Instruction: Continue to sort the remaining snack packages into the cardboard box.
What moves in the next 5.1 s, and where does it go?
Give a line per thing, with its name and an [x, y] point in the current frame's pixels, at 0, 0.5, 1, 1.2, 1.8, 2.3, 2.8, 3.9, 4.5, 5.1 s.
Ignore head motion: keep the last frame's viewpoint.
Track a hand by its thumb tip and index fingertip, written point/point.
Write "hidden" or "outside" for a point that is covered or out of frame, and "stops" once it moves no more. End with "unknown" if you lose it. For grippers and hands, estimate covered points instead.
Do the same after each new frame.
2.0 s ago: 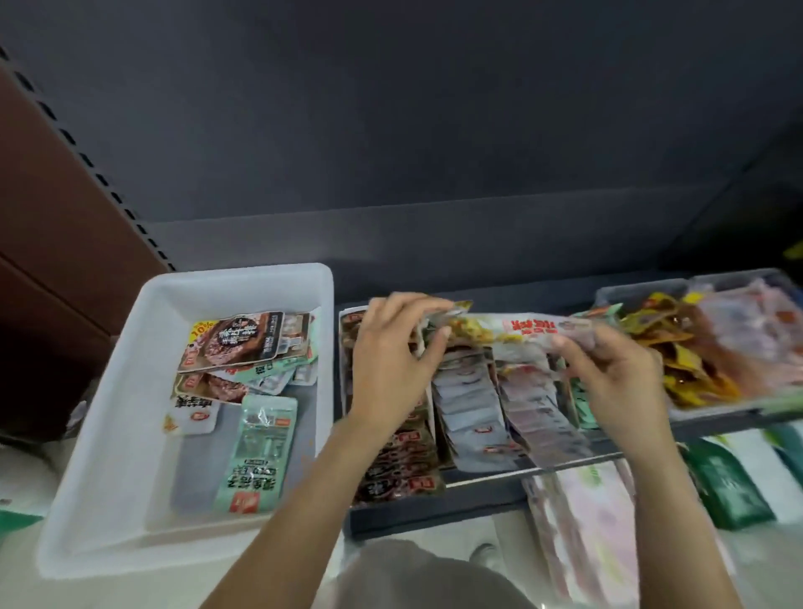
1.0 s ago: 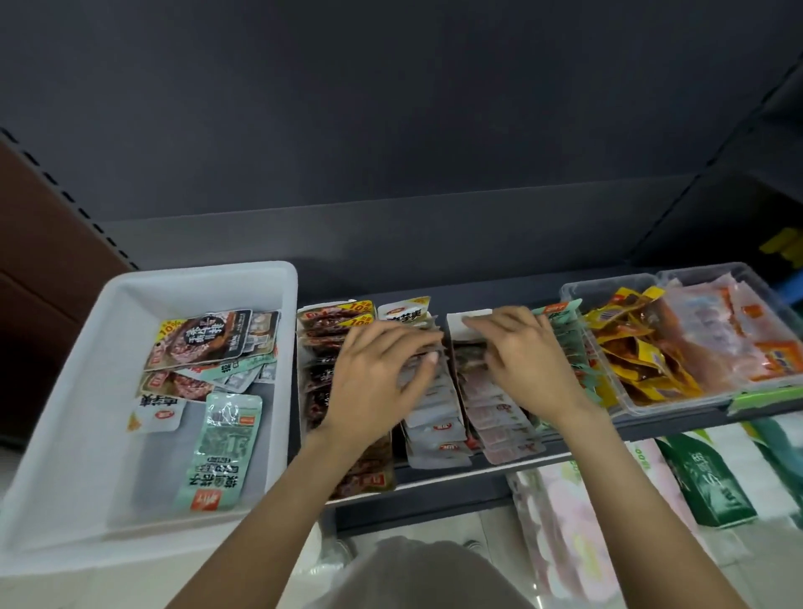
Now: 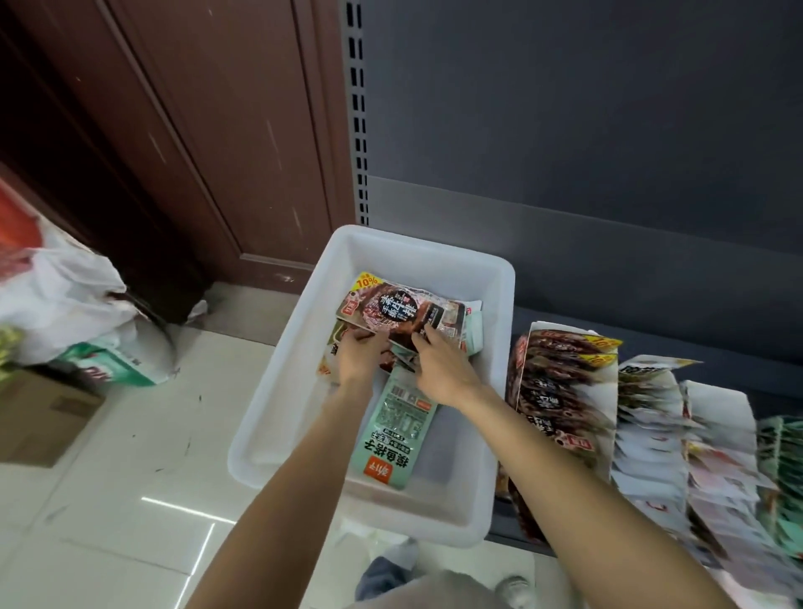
brown steak snack packet: [395, 310] [421, 333] [667, 345] [743, 303] [609, 317] [555, 346] hidden hidden hidden hidden
brown steak snack packet: [458, 321] [458, 321] [458, 321] [458, 321] [458, 321] [458, 321] [395, 310] [535, 325] [620, 287] [548, 336]
left hand: [383, 330]/[376, 337] [395, 336]/[399, 347] [555, 302]/[557, 266] [579, 391]/[572, 338] [556, 392]/[570, 370] [564, 390]/[570, 364] [361, 324]/[355, 310] [507, 351]/[519, 321] [556, 351]/[559, 347] [552, 354]/[560, 349]
right hand: [420, 370]/[417, 328] [476, 339]/[498, 297] [745, 365]/[757, 363] outside [680, 312]/[677, 301] [591, 348]/[580, 356] [421, 327]/[415, 303] [600, 333]/[638, 301] [718, 293]/[752, 288] [605, 344]/[580, 329]

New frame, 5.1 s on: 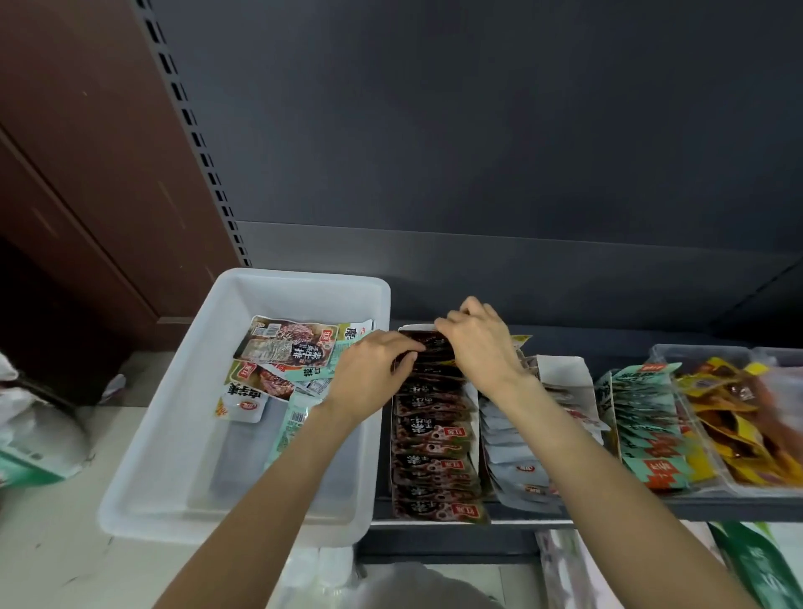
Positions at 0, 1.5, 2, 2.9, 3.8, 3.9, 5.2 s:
brown steak snack packet: [289, 343] [317, 370] [479, 292] [440, 315] [441, 307] [440, 310] hidden
left hand: [413, 351]/[422, 346] [295, 361]/[297, 344] [410, 349]/[399, 302] [406, 354]/[420, 347] [411, 337]/[407, 338] [404, 328]/[394, 319] [279, 375]/[284, 368]
right hand: [461, 336]/[441, 327] [333, 360]/[333, 343] [506, 295]/[506, 283] [463, 283]/[445, 279] [474, 278]/[447, 269] [477, 283]/[448, 274] [324, 372]/[313, 368]

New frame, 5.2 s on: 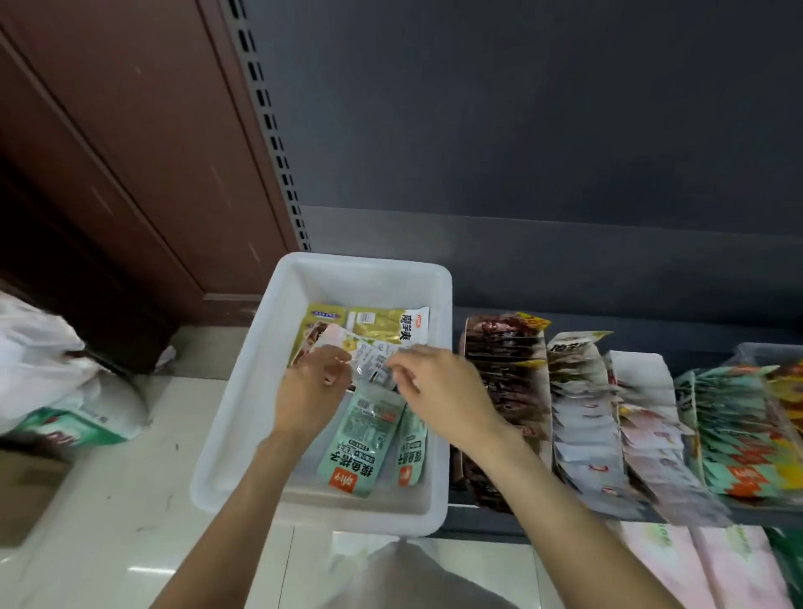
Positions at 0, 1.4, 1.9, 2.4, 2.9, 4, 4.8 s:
mint green snack packet: [361, 438] [379, 348] [651, 435] outside [743, 370] hidden hidden
mint green snack packet: [412, 446] [412, 446] [412, 446] [412, 446] [412, 446] [412, 446] [378, 449]
left hand: [346, 364]/[349, 357] [374, 361]/[369, 327] [624, 425]/[637, 407] [748, 399]/[746, 359] [734, 406]/[748, 398] [470, 438]/[478, 437] [383, 441]/[368, 401]
right hand: [397, 365]/[384, 360] [430, 426]/[413, 413] [697, 453]/[691, 450] outside [795, 358]/[779, 354] [586, 406]/[562, 400] [389, 407]/[392, 399]

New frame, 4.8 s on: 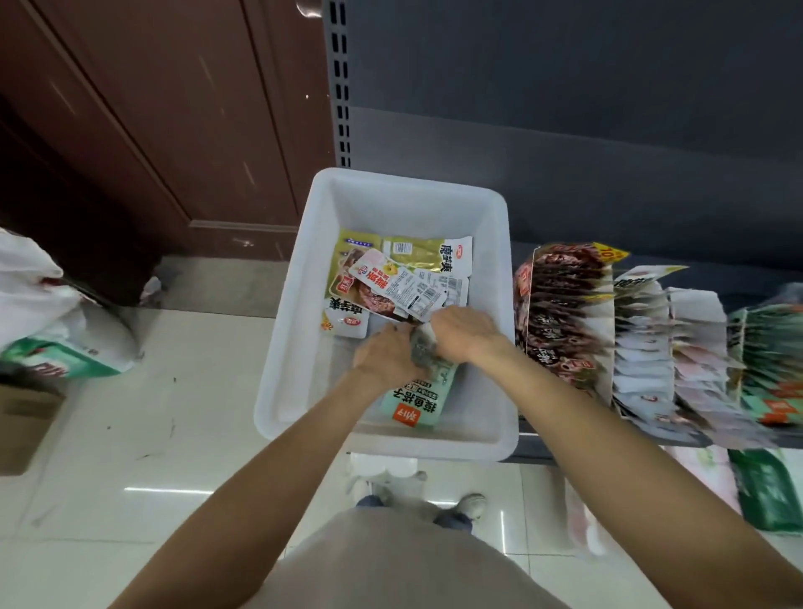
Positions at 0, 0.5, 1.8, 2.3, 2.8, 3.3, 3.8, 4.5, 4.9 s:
mint green snack packet: [422, 380] [440, 300] outside outside [787, 329] hidden hidden hidden hidden
white snack packet with red lettering: [397, 284] [397, 284] [397, 284] [397, 284] [397, 284] [397, 284] [386, 272] [425, 272] [427, 292]
left hand: [431, 373]/[409, 333] [413, 268]/[431, 280] outside/[784, 284] [789, 335]/[781, 331] [801, 336]/[791, 330] [778, 299]/[758, 290] [372, 293]/[361, 266] [373, 267]/[386, 269] [417, 309]/[417, 280]
right hand: [439, 340]/[439, 332] [465, 327]/[449, 313] outside outside outside/[796, 308] outside [431, 295]/[413, 274] [421, 298]/[432, 268] [429, 319]/[436, 298]

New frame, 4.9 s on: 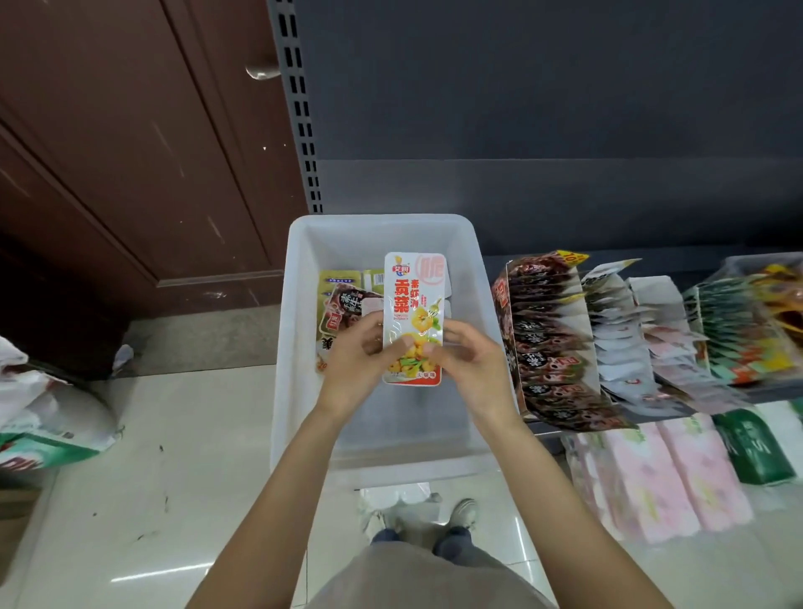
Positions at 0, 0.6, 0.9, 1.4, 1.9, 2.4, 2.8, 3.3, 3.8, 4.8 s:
white snack packet with red lettering: [414, 318] [562, 351] [728, 333] [741, 258] [630, 293] hidden hidden hidden hidden hidden
white snack packet with red lettering: [373, 308] [373, 308] [373, 308] [373, 308] [373, 308] [373, 308] [379, 318] [394, 276] [460, 294] outside
brown steak snack packet: [346, 313] [346, 313] [346, 313] [346, 313] [346, 313] [346, 313] [346, 313] [373, 321] [350, 319] [350, 319]
left hand: [412, 337]/[407, 310] [551, 362]/[563, 330] [704, 319]/[707, 272] [644, 340]/[660, 351] [650, 346]/[668, 340] [594, 309]/[589, 304] [370, 333]/[355, 306] [383, 305]/[359, 296] [460, 332]/[455, 304] [686, 303]/[674, 278]
right hand: [424, 345]/[427, 324] [605, 346]/[640, 285] [782, 340]/[777, 334] outside [684, 300]/[672, 293] [697, 270]/[668, 263] [426, 320]/[404, 311] [443, 294]/[426, 276] [495, 286]/[504, 263] outside

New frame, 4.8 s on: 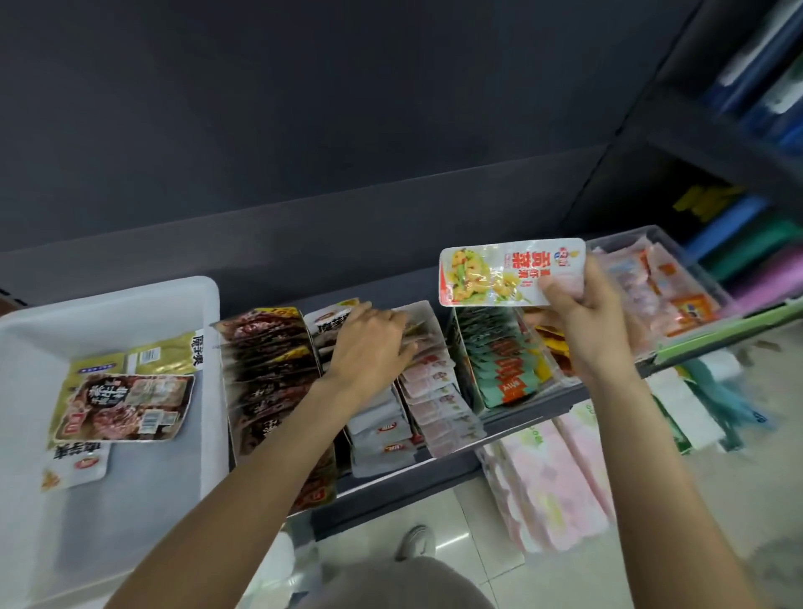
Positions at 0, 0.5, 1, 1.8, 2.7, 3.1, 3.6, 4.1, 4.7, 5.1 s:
white snack packet with red lettering: [512, 272] [436, 281] [414, 297] [402, 310] [402, 310] [402, 310] [402, 310] [402, 310] hidden hidden
brown steak snack packet: [124, 407] [124, 407] [124, 407] [124, 407] [144, 402] [97, 373] [206, 377] [295, 256] [260, 310] [270, 326]
left hand: [420, 333]/[414, 306] [379, 370]/[411, 354] [390, 354]/[417, 341] [388, 320]/[390, 306] [107, 438]/[98, 398] [29, 389]/[19, 367] [143, 399]/[150, 359] [231, 358]/[248, 343] [229, 374]/[252, 352] [226, 357]/[252, 346]
right hand: [543, 276]/[546, 255] [462, 264]/[454, 249] [422, 271]/[402, 273] [417, 289]/[398, 270] [146, 434]/[139, 388] [101, 386]/[94, 362] [188, 377]/[184, 352] [305, 239]/[310, 221] [247, 268]/[225, 278] [259, 302]/[246, 304]

